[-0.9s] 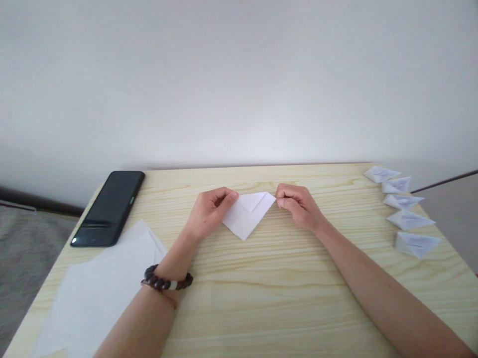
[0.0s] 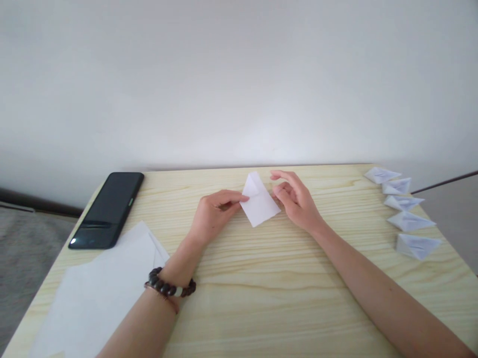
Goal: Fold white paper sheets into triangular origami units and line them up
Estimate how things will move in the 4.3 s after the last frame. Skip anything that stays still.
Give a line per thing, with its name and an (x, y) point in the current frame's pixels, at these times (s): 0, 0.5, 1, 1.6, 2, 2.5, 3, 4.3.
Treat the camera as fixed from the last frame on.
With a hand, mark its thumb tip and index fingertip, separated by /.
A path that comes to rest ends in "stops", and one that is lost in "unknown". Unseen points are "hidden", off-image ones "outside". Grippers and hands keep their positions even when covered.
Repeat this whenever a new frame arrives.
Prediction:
white paper being folded: (258, 201) (251, 192) (255, 189) (254, 192) (254, 192) (255, 193) stops
left hand: (244, 203)/(249, 201) (245, 204)/(246, 199) (250, 213)/(259, 203) (253, 216)/(261, 209) stops
right hand: (274, 188)/(269, 178) (264, 203)/(257, 202) (267, 191)/(269, 198) (265, 194)/(270, 199) (265, 194)/(270, 198) (265, 194)/(270, 198) (265, 195)/(271, 198) (282, 198)/(269, 184)

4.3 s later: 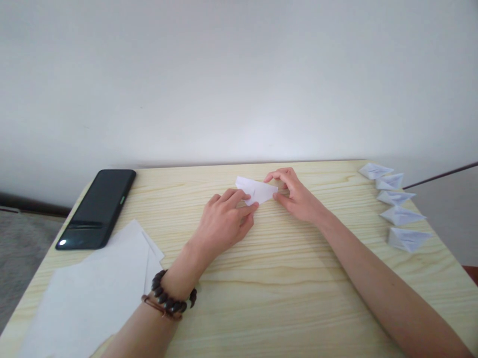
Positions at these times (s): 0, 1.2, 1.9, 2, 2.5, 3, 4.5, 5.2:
white paper being folded: (255, 191) (254, 192) (253, 191) (252, 190) (255, 193) (255, 195) (252, 200) (252, 199)
left hand: (251, 213)/(258, 209) (246, 214)/(253, 208) (245, 212)/(258, 203) (245, 212)/(259, 203) (251, 207)/(253, 206) (242, 207)/(254, 199) (247, 206)/(247, 189) (247, 206)/(247, 189)
right hand: (279, 194)/(265, 181) (263, 201)/(261, 186) (258, 203)/(261, 182) (257, 205)/(260, 182) (258, 206)/(258, 184) (259, 204)/(254, 186) (263, 202)/(255, 187) (260, 200)/(259, 184)

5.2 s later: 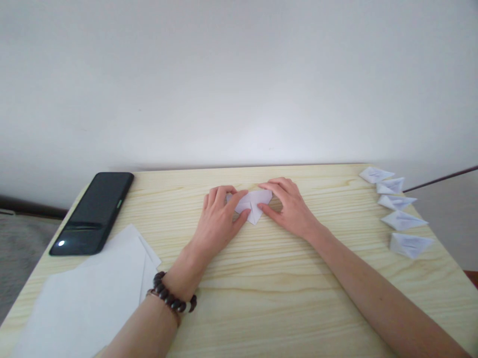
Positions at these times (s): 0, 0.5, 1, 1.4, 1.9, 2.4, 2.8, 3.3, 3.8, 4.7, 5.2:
white paper being folded: (252, 203) (251, 203) (250, 205) (250, 206) (249, 209) (249, 209) (250, 209) (250, 208) (252, 209) (251, 211) (252, 218)
left hand: (247, 210)/(246, 193) (246, 209)/(245, 191) (245, 211)/(245, 193) (244, 209)/(246, 194) (243, 208)/(246, 196) (245, 210)/(247, 202) (242, 208)/(247, 205) (238, 217)/(246, 206) (235, 222)/(246, 204) (243, 209)/(236, 195) (248, 216)/(247, 207)
right hand: (260, 204)/(259, 188) (259, 202)/(263, 186) (267, 193)/(269, 195) (267, 195)/(267, 198) (261, 204)/(257, 200) (262, 206)/(256, 204) (261, 208)/(252, 207) (264, 212)/(255, 209) (269, 211)/(253, 204) (262, 211)/(262, 206) (261, 219)/(262, 206)

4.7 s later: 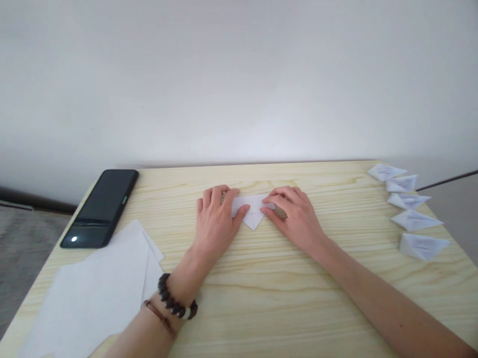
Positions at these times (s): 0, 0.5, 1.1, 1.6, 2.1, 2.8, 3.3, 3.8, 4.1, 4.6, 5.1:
white paper being folded: (252, 208) (254, 215) (262, 221) (264, 224) (267, 216) (258, 212) (264, 213) (259, 210) (260, 204) (258, 198) (258, 199)
left hand: (244, 206)/(237, 193) (249, 213)/(248, 204) (259, 219)/(259, 213) (250, 223)/(255, 214) (252, 224)/(261, 209) (248, 204)/(250, 193) (254, 211)/(251, 202) (247, 212)/(250, 207) (245, 211)/(255, 209) (248, 206)/(250, 203) (248, 206)/(251, 203)
right hand: (264, 208)/(264, 203) (262, 216)/(263, 203) (266, 222)/(275, 223) (273, 219)/(287, 225) (273, 214)/(286, 221) (282, 211)/(266, 214) (275, 210)/(269, 209) (279, 212)/(272, 214) (271, 212)/(267, 214) (275, 203)/(273, 205) (271, 207)/(267, 209)

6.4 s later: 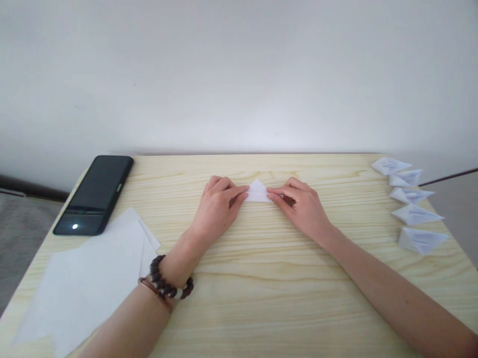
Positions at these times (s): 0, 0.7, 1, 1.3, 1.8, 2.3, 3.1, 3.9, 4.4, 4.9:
white paper being folded: (257, 192) (257, 193) (258, 193) (258, 193) (257, 191) (257, 193) (260, 194) (266, 207) (263, 199) (261, 199)
left hand: (245, 194)/(250, 188) (244, 193)/(249, 188) (243, 193)/(249, 188) (244, 193)/(248, 188) (240, 194)/(246, 188) (237, 192)/(245, 187) (252, 200)/(256, 198) (259, 207)/(263, 207) (248, 199)/(250, 203) (242, 196)/(252, 186)
right hand: (270, 195)/(265, 194) (271, 194)/(267, 193) (272, 193)/(270, 192) (273, 194)/(269, 192) (273, 199)/(257, 199) (284, 202)/(269, 204) (271, 206)/(267, 197) (272, 210)/(266, 208) (286, 200)/(278, 201) (284, 199)/(279, 198)

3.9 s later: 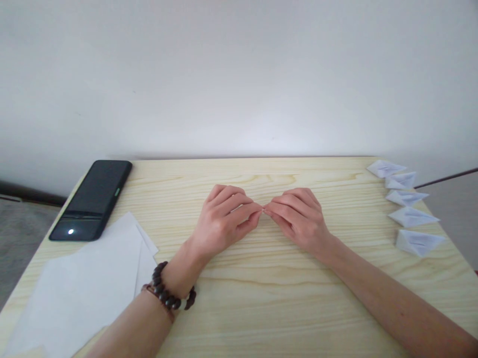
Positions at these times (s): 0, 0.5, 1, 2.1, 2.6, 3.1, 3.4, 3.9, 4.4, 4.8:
white paper being folded: (264, 211) (261, 203) (259, 203) (253, 202) (258, 200) (258, 199) (259, 199) (262, 204) (248, 201) (251, 204)
left hand: (257, 211)/(261, 211) (246, 203)/(248, 207) (240, 200)/(250, 190) (244, 198)/(247, 200) (262, 217)/(262, 198) (249, 198)/(251, 193) (250, 199)/(252, 195) (251, 206)/(260, 204) (250, 204)/(255, 198) (257, 209)/(263, 202)
right hand: (270, 213)/(264, 212) (283, 204)/(276, 205) (281, 202)/(277, 202) (289, 193)/(277, 184) (277, 202)/(269, 200) (280, 208)/(276, 206) (279, 204)/(276, 203) (275, 208)/(270, 207) (277, 205)/(271, 200) (274, 206)/(268, 199)

